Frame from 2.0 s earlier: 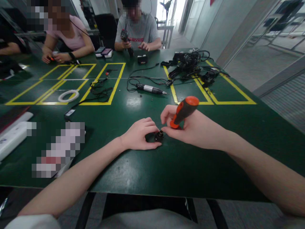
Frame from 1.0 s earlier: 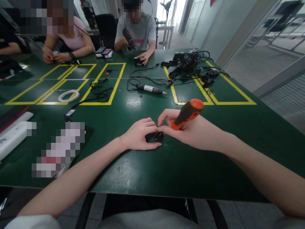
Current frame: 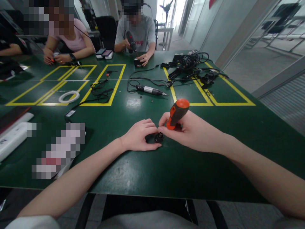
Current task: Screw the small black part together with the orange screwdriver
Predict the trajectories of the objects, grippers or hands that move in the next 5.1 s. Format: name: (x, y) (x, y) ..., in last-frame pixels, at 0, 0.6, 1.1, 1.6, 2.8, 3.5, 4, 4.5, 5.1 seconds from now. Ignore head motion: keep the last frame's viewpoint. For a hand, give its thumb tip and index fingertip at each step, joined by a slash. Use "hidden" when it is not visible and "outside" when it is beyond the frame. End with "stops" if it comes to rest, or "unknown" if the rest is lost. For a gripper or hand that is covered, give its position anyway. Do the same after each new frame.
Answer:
orange and black screwdriver: (176, 116) (180, 115) (180, 110) (176, 112) (189, 116) (185, 117) (196, 112) (204, 121) (206, 123)
right hand: (161, 130)/(162, 133) (158, 128)/(169, 135) (163, 122)/(170, 121) (161, 128)/(167, 128) (173, 131)/(168, 124) (191, 92)/(181, 108) (216, 75)/(197, 119) (220, 90)/(208, 134) (222, 100)/(208, 134)

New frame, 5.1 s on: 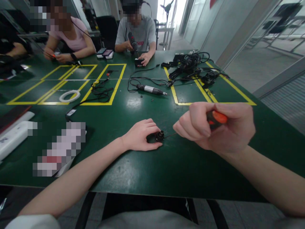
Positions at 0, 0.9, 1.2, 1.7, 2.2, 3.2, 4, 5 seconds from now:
orange and black screwdriver: (208, 121) (205, 116) (212, 116) (205, 112) (207, 119) (210, 123) (211, 124) (207, 118)
small black part: (160, 137) (160, 137) (160, 136) (159, 137) (159, 137) (159, 137) hidden (163, 143)
right hand: (225, 97)/(209, 132) (229, 102)/(211, 118) (230, 89)/(222, 132) (219, 92)/(216, 123) (227, 102)/(215, 124) (236, 106)/(214, 129) (222, 96)/(224, 142) (212, 90)/(209, 129)

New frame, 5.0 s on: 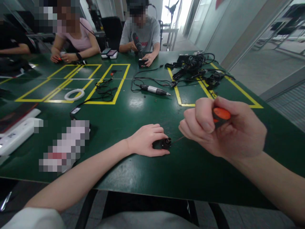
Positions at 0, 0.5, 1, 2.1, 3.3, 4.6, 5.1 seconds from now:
orange and black screwdriver: (213, 120) (220, 126) (216, 126) (215, 130) (215, 129) (200, 119) (195, 116)
left hand: (170, 155)/(166, 143) (169, 154)/(164, 144) (161, 148)/(160, 139) (153, 129)/(153, 132) (157, 135)/(158, 138) unknown
right hand: (219, 90)/(215, 130) (228, 95)/(224, 135) (241, 99)/(216, 134) (236, 107)/(220, 145) (248, 107)/(213, 134) (227, 95)/(188, 125) (165, 125)/(170, 129)

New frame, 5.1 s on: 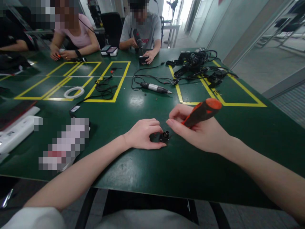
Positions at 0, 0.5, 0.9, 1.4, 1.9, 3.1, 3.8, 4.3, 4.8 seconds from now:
orange and black screwdriver: (198, 114) (189, 112) (192, 112) (198, 115) (182, 112) (194, 116) (194, 111) stops
right hand: (167, 123)/(172, 127) (172, 131)/(169, 124) (171, 129)/(171, 125) (171, 130)/(173, 128) (170, 130)/(175, 131) (173, 132)/(169, 127) (178, 130)/(175, 128) (177, 130)/(176, 127) (177, 133)/(173, 129)

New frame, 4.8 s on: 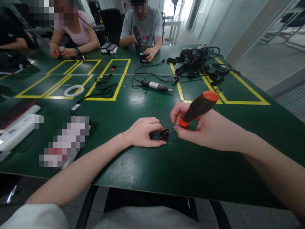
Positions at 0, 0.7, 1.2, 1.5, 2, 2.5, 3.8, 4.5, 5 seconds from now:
orange and black screwdriver: (195, 109) (203, 100) (166, 117) (163, 120) (161, 122) (162, 123) (187, 104) (181, 113) (182, 109)
small black part: (164, 135) (161, 129) (151, 127) (150, 129) (150, 131) (154, 130) (157, 127) stops
left hand: (167, 144)/(161, 136) (165, 139)/(155, 136) (152, 125)/(153, 130) (151, 127)/(147, 131) (152, 129)/(147, 131) (151, 132)/(147, 133) (160, 161)/(159, 127) (153, 151)/(159, 125) (159, 140)/(155, 130)
right hand: (178, 131)/(174, 127) (182, 119)/(186, 121) (159, 126)/(167, 128) (157, 128)/(171, 129) (157, 128)/(168, 130) (160, 130)/(168, 131) (166, 114)/(163, 116) (164, 122)/(161, 122) (163, 117)/(163, 120)

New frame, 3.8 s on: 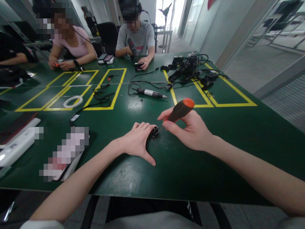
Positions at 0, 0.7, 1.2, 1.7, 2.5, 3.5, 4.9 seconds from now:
orange and black screwdriver: (177, 113) (173, 120) (173, 116) (175, 115) (170, 118) (156, 121) (161, 118)
left hand: (158, 167)/(156, 133) (151, 157)/(157, 131) (157, 145)/(153, 136) (154, 150)/(154, 137) (154, 145)/(154, 136) (155, 142)/(153, 137) (155, 141)/(153, 135)
right hand: (159, 122)/(157, 124) (158, 130)/(156, 129) (157, 125)/(157, 127) (159, 124)/(160, 129) (156, 129)/(159, 127) (150, 134)/(151, 126) (154, 131)/(156, 134)

